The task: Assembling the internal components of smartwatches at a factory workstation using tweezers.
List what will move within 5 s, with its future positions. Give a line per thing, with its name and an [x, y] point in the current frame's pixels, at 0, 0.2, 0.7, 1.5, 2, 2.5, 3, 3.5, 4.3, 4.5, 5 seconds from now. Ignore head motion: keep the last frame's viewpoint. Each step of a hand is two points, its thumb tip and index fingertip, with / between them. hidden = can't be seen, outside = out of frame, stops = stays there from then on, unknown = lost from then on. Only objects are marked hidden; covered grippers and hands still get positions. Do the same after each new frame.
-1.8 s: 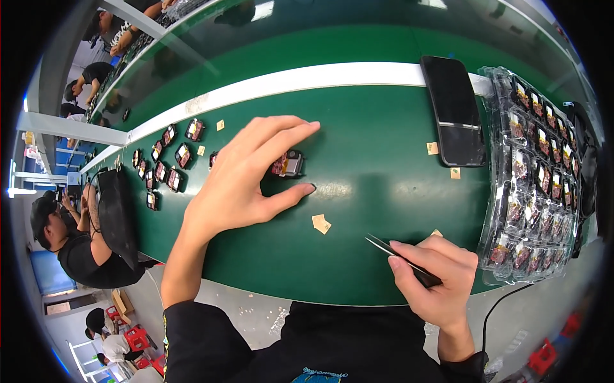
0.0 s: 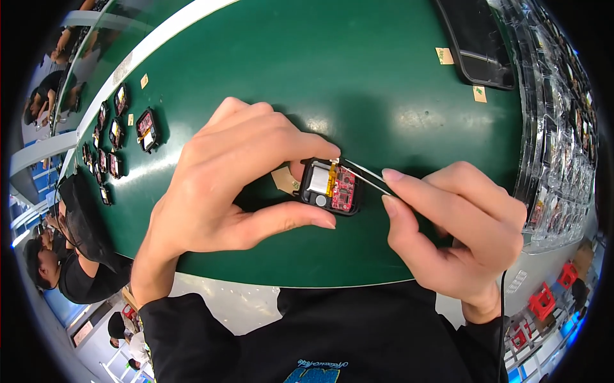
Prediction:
metal tweezers: [372, 179] [365, 178] [363, 188] [364, 217] [393, 248] [405, 233] [411, 230] [410, 221] [416, 216] [413, 196] [393, 189]
open black smartwatch with red circuit board: [330, 187] [330, 187] [323, 198] [315, 193] [538, 70] [555, 57] stops
open black smartwatch with red circuit board: [121, 99] [121, 99] [121, 99] [121, 99] [121, 99] [121, 99] [129, 105] [167, 118] [344, 189] stops
left hand: [322, 234]/[324, 147] [318, 235]/[322, 147] [311, 245]/[319, 159] [313, 226]/[323, 159] [517, 86]/[539, 46] [361, 28]/outside [149, 104]/[143, 86] [337, 119]/[317, 77] [331, 224]/[351, 156] [331, 229]/[352, 159] [330, 238]/[347, 157]
right hand: [401, 198]/[393, 173] [395, 198]/[384, 173] [397, 198]/[385, 181] [392, 229]/[394, 216] [383, 254]/[380, 241] [391, 235]/[389, 222] [402, 227]/[402, 213] [407, 216]/[407, 199] [406, 214]/[404, 193] [411, 198]/[405, 178] [408, 199]/[405, 181]

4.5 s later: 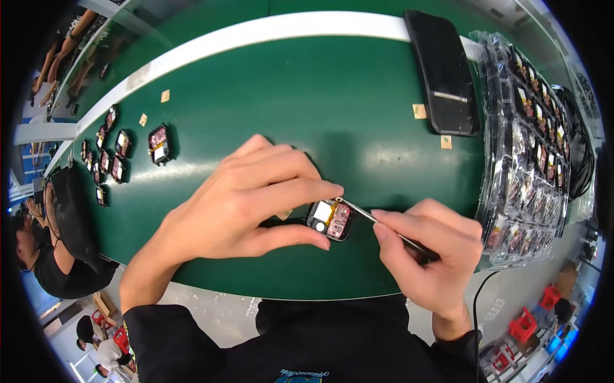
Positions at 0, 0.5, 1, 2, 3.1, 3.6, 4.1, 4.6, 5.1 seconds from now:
metal tweezers: [382, 226] [366, 220] [361, 216] [353, 223] [354, 243] [355, 264] [351, 262] [368, 256] [383, 253]
open black smartwatch with red circuit board: [330, 218] [326, 220] [328, 216] [318, 227] [316, 218] [504, 174] [549, 201] [555, 207] [555, 207]
open black smartwatch with red circuit board: hidden hidden hidden hidden hidden [140, 34] [140, 34] [140, 34] [191, 31]
left hand: [312, 251]/[334, 194] [311, 258]/[330, 192] [310, 254]/[321, 186] [304, 268]/[318, 199] [302, 239]/[322, 194] [498, 205]/[526, 156] [549, 202]/[564, 199] [186, 65]/[175, 37] [191, 48]/[197, 17]
right hand: [380, 227]/[376, 211] [379, 228]/[375, 213] [382, 231]/[378, 210] [376, 231]/[367, 217] [376, 254]/[375, 240] [353, 272]/[355, 261] [350, 266]/[346, 254] [361, 257]/[359, 243] [373, 249]/[373, 236]

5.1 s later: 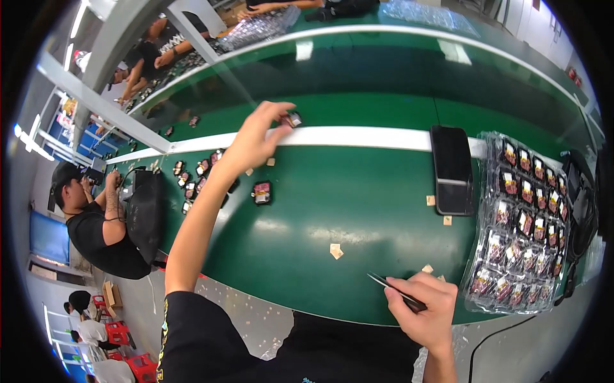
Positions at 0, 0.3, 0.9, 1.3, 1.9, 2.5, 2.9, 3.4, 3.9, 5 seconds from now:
metal tweezers: [396, 292] [396, 291] [397, 281] [388, 263] [383, 256] [379, 264] [378, 264] [380, 264] [378, 265] [370, 282]
open black smartwatch with red circuit board: [292, 120] [353, 220] [363, 252] [364, 252] [365, 251] [357, 257] [357, 258] [356, 259] [356, 261] [542, 264]
left hand: [287, 129]/[293, 106] [349, 245]/[366, 208] [346, 276]/[363, 239] [345, 281]/[363, 238] [346, 283]/[362, 236] [336, 286]/[358, 244] [337, 288]/[356, 246] [336, 287]/[355, 246] [337, 286]/[355, 247] [534, 272]/[551, 253]
right hand: [390, 289]/[391, 279] [392, 289]/[393, 276] [397, 282]/[397, 269] [393, 267]/[391, 257] [396, 271]/[394, 253] [395, 273]/[389, 261] [394, 273]/[388, 260] [393, 275]/[389, 260] [393, 275]/[387, 262] [368, 286]/[370, 282]

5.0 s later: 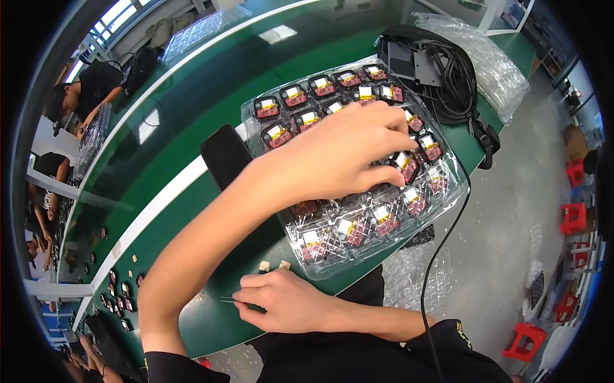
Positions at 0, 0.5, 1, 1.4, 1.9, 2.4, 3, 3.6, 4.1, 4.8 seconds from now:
metal tweezers: [242, 303] [261, 296] [259, 293] [265, 292] [257, 291] [249, 284] [241, 282] [243, 286] stops
open black smartwatch with red circuit board: [104, 233] [104, 233] [108, 226] [183, 276] [202, 279] [220, 291] [220, 289] [218, 294] stops
left hand: [399, 183]/[411, 148] [191, 206]/[187, 191] [115, 225]/[104, 217] [214, 286]/[208, 248] [221, 295]/[212, 265] [228, 313]/[222, 278] [226, 310]/[219, 276] [220, 313]/[219, 280] stops
right hand: [242, 307]/[243, 302] [260, 301]/[253, 294] [255, 295]/[249, 287] [263, 295]/[253, 285] [258, 292]/[247, 281] [260, 284]/[248, 278] [259, 287]/[240, 277] [260, 286]/[246, 281] stops

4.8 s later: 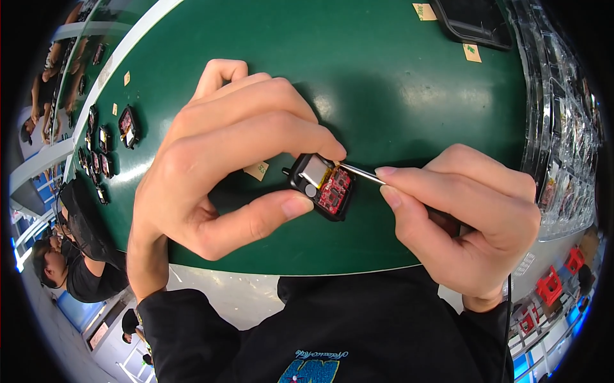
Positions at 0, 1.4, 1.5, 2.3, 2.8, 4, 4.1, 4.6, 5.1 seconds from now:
metal tweezers: [370, 177] [373, 176] [372, 176] [420, 327] outside [406, 204] [418, 205] [422, 207] [416, 210]
open black smartwatch with red circuit board: [321, 184] [322, 184] [323, 185] [301, 148] [591, 161] stops
open black smartwatch with red circuit board: hidden [112, 28] [112, 28] [112, 28] [112, 28] outside outside [273, 122] [288, 121]
left hand: [300, 223]/[313, 147] [295, 221]/[313, 150] [295, 220]/[314, 149] [293, 168]/[296, 111] [566, 169]/[592, 135] outside outside [302, 157]/[324, 51] [277, 154]/[279, 78]

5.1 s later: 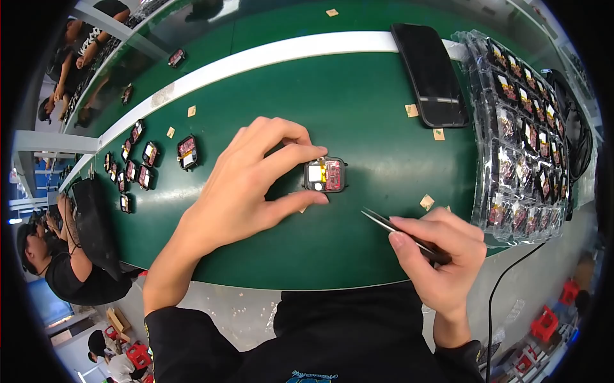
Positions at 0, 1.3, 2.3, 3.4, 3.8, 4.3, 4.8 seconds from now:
metal tweezers: [403, 235] [357, 204] [354, 206] [375, 244] [386, 241] [391, 235] [391, 234]
open black smartwatch with red circuit board: [325, 175] [329, 208] [323, 209] [501, 149] [510, 129] stops
open black smartwatch with red circuit board: [177, 58] [177, 58] [177, 58] [177, 58] [177, 58] [257, 27] [311, 165]
left hand: [310, 198]/[323, 147] [318, 242]/[323, 183] [315, 244]/[320, 188] [484, 171]/[512, 133] [445, 75]/[456, 46] [276, 39]/[280, 24] [308, 200]/[334, 148]
right hand: [394, 232]/[396, 216] [381, 214]/[371, 198] [374, 215]/[365, 202] [366, 251]/[362, 237] [376, 248]/[374, 235] [378, 236]/[376, 224] [382, 234]/[380, 220]

